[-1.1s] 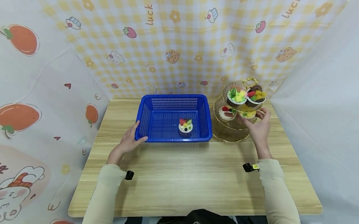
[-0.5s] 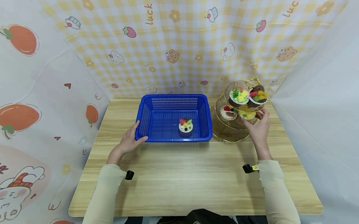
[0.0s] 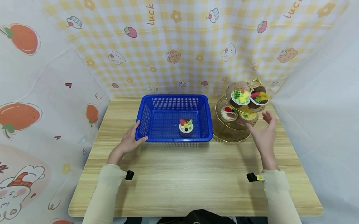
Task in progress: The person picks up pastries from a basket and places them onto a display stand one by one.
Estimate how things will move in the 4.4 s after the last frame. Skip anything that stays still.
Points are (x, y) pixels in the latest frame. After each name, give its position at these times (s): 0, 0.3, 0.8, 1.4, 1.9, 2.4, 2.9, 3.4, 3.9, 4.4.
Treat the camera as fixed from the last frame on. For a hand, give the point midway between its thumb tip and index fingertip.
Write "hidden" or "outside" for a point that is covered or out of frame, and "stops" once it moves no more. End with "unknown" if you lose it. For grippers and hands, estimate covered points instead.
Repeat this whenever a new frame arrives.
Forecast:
white-frosted cupcake with mixed fruit: (186, 128) (186, 128) (186, 128) (186, 128) (186, 128) (186, 128) (186, 128) (184, 128) (182, 127) (178, 113)
right hand: (256, 117) (258, 125) (241, 136) (204, 129) (187, 120) (181, 122) (179, 125) (179, 126) (177, 124) (173, 109)

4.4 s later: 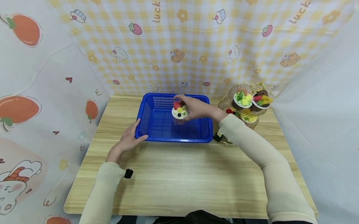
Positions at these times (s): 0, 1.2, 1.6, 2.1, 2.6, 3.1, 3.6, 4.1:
white-frosted cupcake with mixed fruit: (180, 113) (231, 135) (241, 146) (236, 147) (232, 142) (231, 137) (231, 134) (231, 132)
right hand: (175, 109) (239, 134) (246, 147) (238, 147) (235, 141) (234, 135) (232, 132) (232, 129)

